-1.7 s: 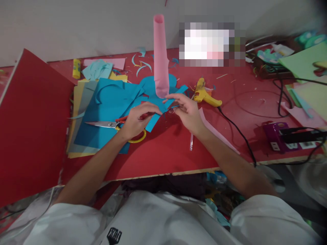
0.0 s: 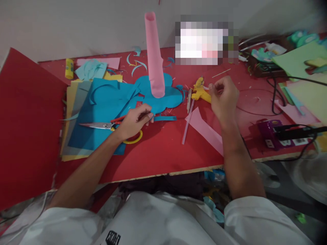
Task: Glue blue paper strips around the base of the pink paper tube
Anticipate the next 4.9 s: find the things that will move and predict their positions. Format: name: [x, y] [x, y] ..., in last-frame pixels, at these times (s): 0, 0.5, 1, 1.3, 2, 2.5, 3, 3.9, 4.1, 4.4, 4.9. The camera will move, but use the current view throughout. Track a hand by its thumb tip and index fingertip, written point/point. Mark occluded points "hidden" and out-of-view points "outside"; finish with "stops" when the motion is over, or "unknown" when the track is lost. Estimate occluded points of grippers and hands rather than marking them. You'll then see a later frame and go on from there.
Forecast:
yellow hot glue gun: [200, 92] [200, 92] [198, 92] [204, 85] [194, 95] [194, 104] [194, 104] [197, 100] [201, 98] [203, 94] [207, 88]
right hand: [211, 86]/[211, 89] [211, 89]/[209, 90] [205, 101]/[202, 91] [200, 91]/[204, 87] [184, 106]/[188, 100] [190, 112]/[190, 103] [193, 112]/[193, 105] [192, 108]/[199, 105] [196, 103]/[206, 105] [200, 97]/[210, 101] [208, 93]/[206, 88]

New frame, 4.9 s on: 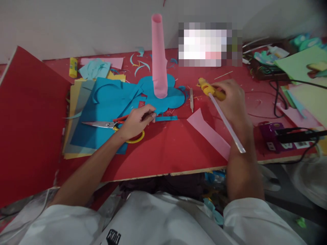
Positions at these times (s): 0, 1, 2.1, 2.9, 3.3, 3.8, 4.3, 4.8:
blue paper strips: [166, 118] [164, 117] [164, 117] [166, 108] [162, 113] [162, 112] [164, 110] [164, 110]
left hand: [156, 114]/[153, 120] [157, 116]/[159, 118] [162, 117]/[159, 118] [164, 114]/[159, 116] [164, 112]/[156, 114] [163, 114]/[156, 114] stops
right hand: [210, 94]/[208, 89] [163, 121]/[159, 110] [191, 94]/[185, 101] [165, 106]/[168, 114] [163, 108]/[165, 114] [164, 107]/[165, 114] [166, 105]/[162, 109] [167, 106]/[163, 105]

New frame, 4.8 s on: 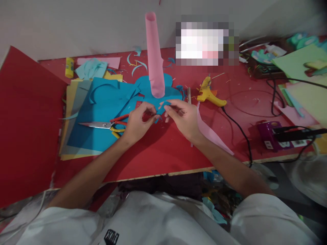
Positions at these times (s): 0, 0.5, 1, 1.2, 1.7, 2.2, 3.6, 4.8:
right hand: [163, 106]/[160, 105] [173, 98]/[167, 97] [165, 101]/[168, 115] [160, 107]/[161, 110] [166, 102]/[165, 105] [172, 97]/[173, 114] [157, 116]/[158, 112] [163, 112]/[162, 109]

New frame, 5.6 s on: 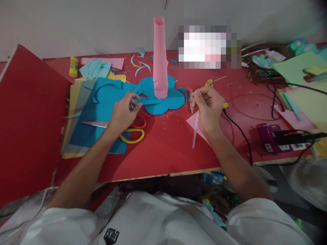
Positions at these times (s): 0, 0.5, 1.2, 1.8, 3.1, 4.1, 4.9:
yellow hot glue gun: [209, 86] [209, 86] [209, 86] [209, 86] [209, 86] [210, 85] [202, 99]
blue paper strips: hidden [136, 93] [163, 127] [167, 114] [169, 108] [161, 114] [164, 116]
left hand: [140, 104]/[139, 100] [128, 101]/[125, 100] [158, 118]/[156, 124] [165, 120]/[166, 116] [163, 118]/[161, 124] [155, 109]/[151, 122] [156, 107]/[151, 122]
right hand: [196, 91]/[191, 97] [194, 92]/[191, 100] [170, 120]/[152, 115] [174, 108]/[168, 106] [181, 99]/[179, 101] [209, 93]/[212, 85] [193, 103]/[197, 99]

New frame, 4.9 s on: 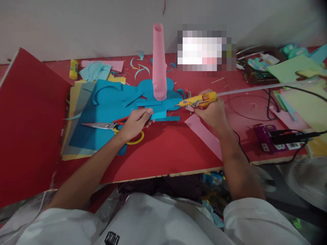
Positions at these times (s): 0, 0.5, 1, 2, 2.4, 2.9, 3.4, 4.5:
yellow hot glue gun: [200, 100] [198, 107] [199, 107] [198, 101] [210, 91] [211, 97] [214, 97] [214, 97]
blue paper strips: [163, 117] [165, 117] [165, 117] [166, 118] [165, 118] [163, 118] [161, 114] [163, 109]
left hand: [156, 108]/[151, 123] [156, 109]/[151, 123] [156, 109]/[150, 123] [157, 109]/[149, 123] [157, 109]/[149, 123] [155, 108]/[151, 121] [153, 107]/[153, 120] [154, 118]/[159, 119]
right hand: [191, 104]/[196, 101] [195, 111]/[194, 104] [197, 109]/[196, 105] [195, 108]/[200, 99] [208, 95]/[214, 99] [217, 90]/[217, 99] [160, 124]/[157, 129] [167, 96]/[158, 102]

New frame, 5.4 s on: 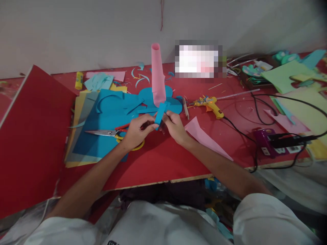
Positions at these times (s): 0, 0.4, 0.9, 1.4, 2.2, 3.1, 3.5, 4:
blue paper strips: [160, 115] [157, 117] [156, 120] [157, 119] [160, 115] [163, 114] [159, 110] [162, 116]
left hand: [160, 124]/[156, 127] [158, 122]/[154, 124] [159, 122]/[152, 125] [157, 122]/[152, 124] [160, 124]/[155, 124] [155, 122]/[151, 126] [154, 120]/[150, 125] [156, 122]/[153, 127]
right hand: [160, 110]/[161, 122] [155, 113]/[159, 124] [156, 115]/[157, 125] [153, 118]/[155, 126] [160, 112]/[153, 118] [177, 99]/[172, 105] [185, 95]/[179, 116] [163, 109]/[160, 116]

